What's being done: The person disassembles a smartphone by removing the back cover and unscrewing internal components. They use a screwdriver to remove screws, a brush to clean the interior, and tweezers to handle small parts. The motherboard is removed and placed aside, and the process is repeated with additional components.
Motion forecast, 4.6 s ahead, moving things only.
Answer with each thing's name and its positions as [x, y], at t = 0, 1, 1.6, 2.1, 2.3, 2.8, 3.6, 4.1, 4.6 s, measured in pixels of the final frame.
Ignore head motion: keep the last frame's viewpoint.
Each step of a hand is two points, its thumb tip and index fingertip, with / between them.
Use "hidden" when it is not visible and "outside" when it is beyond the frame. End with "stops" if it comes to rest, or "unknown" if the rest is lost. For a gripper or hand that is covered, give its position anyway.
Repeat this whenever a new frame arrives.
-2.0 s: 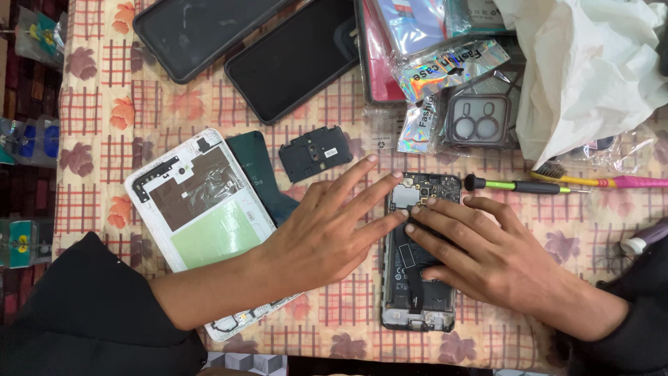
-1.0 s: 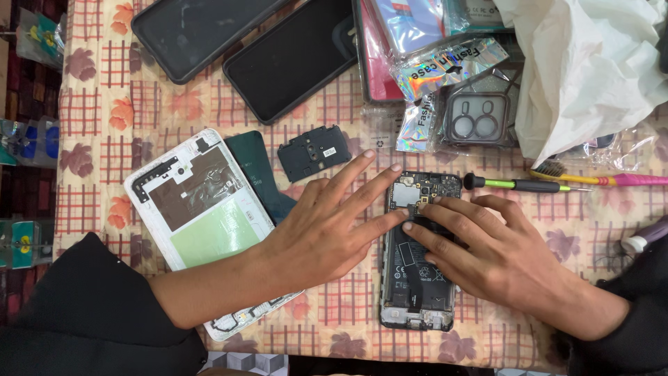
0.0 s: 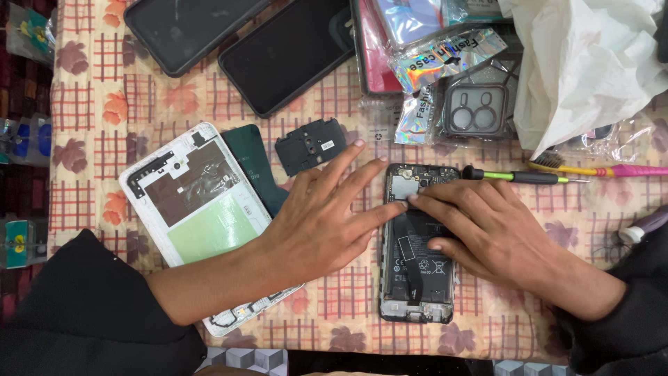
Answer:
black plastic motherboard cover: [310, 145] [310, 145] [310, 145] [310, 145] [310, 145] [310, 145] [312, 146] [313, 147] [440, 190]
left hand: [371, 233]/[396, 205] [371, 217]/[401, 194] [366, 214]/[399, 198] [367, 220]/[392, 199] [367, 223]/[393, 199] [371, 219]/[381, 182] [367, 186]/[369, 123] [307, 173]/[309, 117] [423, 207]/[448, 178]
right hand: [431, 246]/[417, 196] [489, 209]/[480, 199] [421, 296]/[402, 265] [423, 291]/[399, 263] [426, 272]/[415, 211] [419, 274]/[408, 205] [411, 278]/[395, 206] [541, 187]/[527, 162] [551, 191]/[538, 137]

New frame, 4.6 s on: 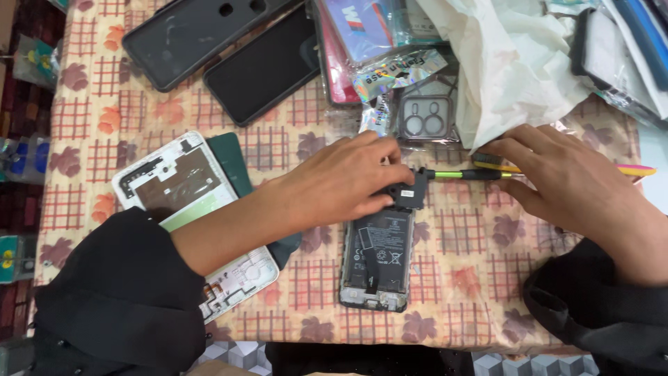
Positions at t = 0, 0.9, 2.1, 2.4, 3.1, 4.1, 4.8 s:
black plastic motherboard cover: [402, 189] [390, 185] stops
green and black screwdriver: [470, 174] [464, 165] [515, 153] [505, 165] [494, 168] [445, 161] [440, 164]
left hand: [389, 205]/[408, 179] [379, 209]/[386, 180] [381, 203]/[389, 174] [376, 206]/[380, 171] [372, 204]/[369, 175] [380, 201]/[370, 179] [382, 203]/[368, 176]
right hand: [497, 190]/[483, 144] [479, 180]/[467, 155] [496, 177]/[598, 133] [486, 177]/[540, 148] [472, 186]/[537, 160] [427, 178]/[479, 138] [421, 178]/[481, 147]

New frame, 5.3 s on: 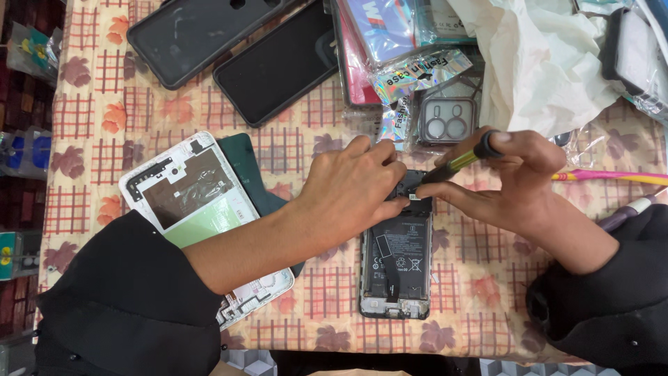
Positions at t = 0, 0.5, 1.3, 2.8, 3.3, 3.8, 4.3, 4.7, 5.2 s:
green and black screwdriver: [452, 167] [439, 200] [447, 178] [452, 177] [460, 165] [464, 168] [449, 166] [469, 174] [477, 177]
left hand: [402, 209]/[386, 182] [399, 210]/[390, 182] [404, 209]/[393, 179] [393, 214]/[396, 183] [394, 216]/[397, 181] [394, 215]/[395, 179] [392, 216]/[385, 185] [391, 211]/[384, 185] [388, 197]/[379, 185]
right hand: [426, 187]/[497, 139] [424, 232]/[439, 193] [430, 202]/[474, 166] [448, 190]/[487, 173] [444, 183]/[494, 154] [426, 181]/[505, 140] [436, 184]/[483, 154] [434, 188]/[508, 161] [436, 185]/[522, 164]

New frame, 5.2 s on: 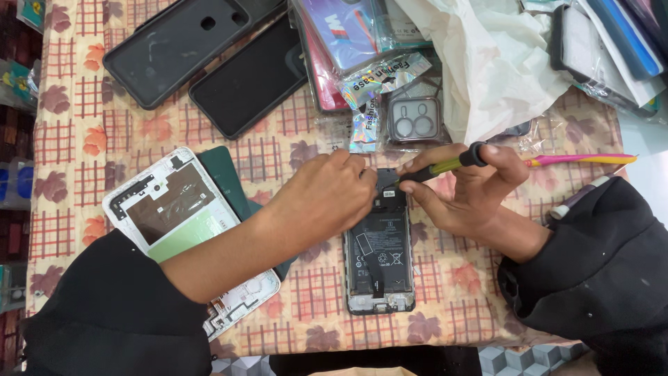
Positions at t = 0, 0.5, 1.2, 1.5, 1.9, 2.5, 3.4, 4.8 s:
black plastic motherboard cover: [387, 191] [386, 190] [388, 192] [387, 193] [387, 191] [387, 192] [398, 183] [294, 164]
green and black screwdriver: [438, 168] [435, 175] [413, 174] [414, 171] [414, 175] [415, 181] [479, 129] [442, 121]
left hand: [363, 195]/[354, 184] [371, 215]/[355, 185] [370, 213]/[357, 185] [371, 209]/[361, 182] [371, 210]/[360, 180] [372, 214]/[361, 176] [382, 191]/[360, 188] [299, 172]/[303, 155]
right hand: [406, 180]/[473, 152] [404, 183]/[463, 168] [412, 185]/[436, 164] [410, 183]/[437, 156] [411, 183]/[435, 165] [403, 191]/[435, 167] [437, 146]/[537, 110] [417, 145]/[487, 91]

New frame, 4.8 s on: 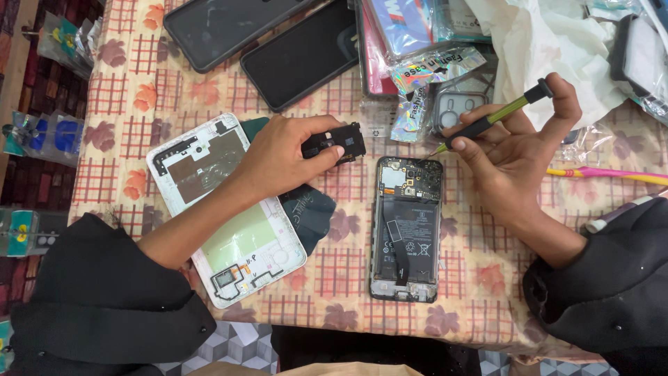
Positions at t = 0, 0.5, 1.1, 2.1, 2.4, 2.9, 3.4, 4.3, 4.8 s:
black plastic motherboard cover: [334, 143] [350, 185] [352, 191] stops
green and black screwdriver: [493, 118] [487, 119] [428, 148] [420, 160] [410, 154] [405, 154] [402, 162] [411, 149] [410, 149]
left hand: [339, 152]/[343, 136] [358, 192]/[375, 192] [359, 205]/[369, 198] stops
right hand: [460, 141]/[548, 90] [448, 143]/[551, 81] [396, 174]/[465, 112] [393, 181]/[450, 134] [396, 174]/[436, 122] [379, 176]/[437, 123] [377, 177]/[425, 138] [386, 176]/[447, 112] [401, 166]/[435, 114]

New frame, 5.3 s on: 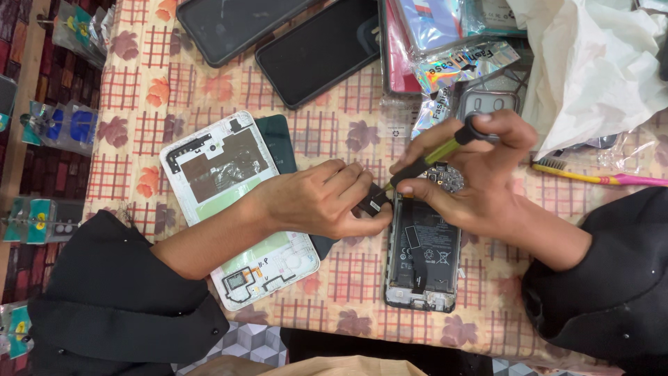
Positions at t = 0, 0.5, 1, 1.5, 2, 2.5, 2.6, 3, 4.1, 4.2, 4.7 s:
black plastic motherboard cover: [371, 200] [360, 188] [355, 169] [351, 158] [344, 167] stops
green and black screwdriver: [433, 156] [461, 158] [526, 146] [534, 172] [544, 247] [525, 248] [530, 250] [502, 236] [485, 221] [486, 208] [473, 220]
left hand: [373, 204]/[381, 202] [362, 196]/[383, 194] [343, 174]/[354, 163] [344, 173]/[363, 152] [379, 251]/[390, 202] [380, 276]/[403, 242] [381, 274]/[401, 242] [382, 280]/[404, 243] [381, 288]/[407, 252] [381, 286]/[408, 250] [378, 272]/[405, 259]
right hand: [402, 179]/[467, 124] [430, 162]/[491, 142] [476, 161]/[599, 127] [497, 190]/[550, 139] [494, 232]/[492, 229] [474, 239]/[475, 233] [474, 239]/[473, 230] [458, 234]/[459, 224] [439, 223]/[450, 204] [441, 206]/[460, 188] [450, 208]/[448, 195]

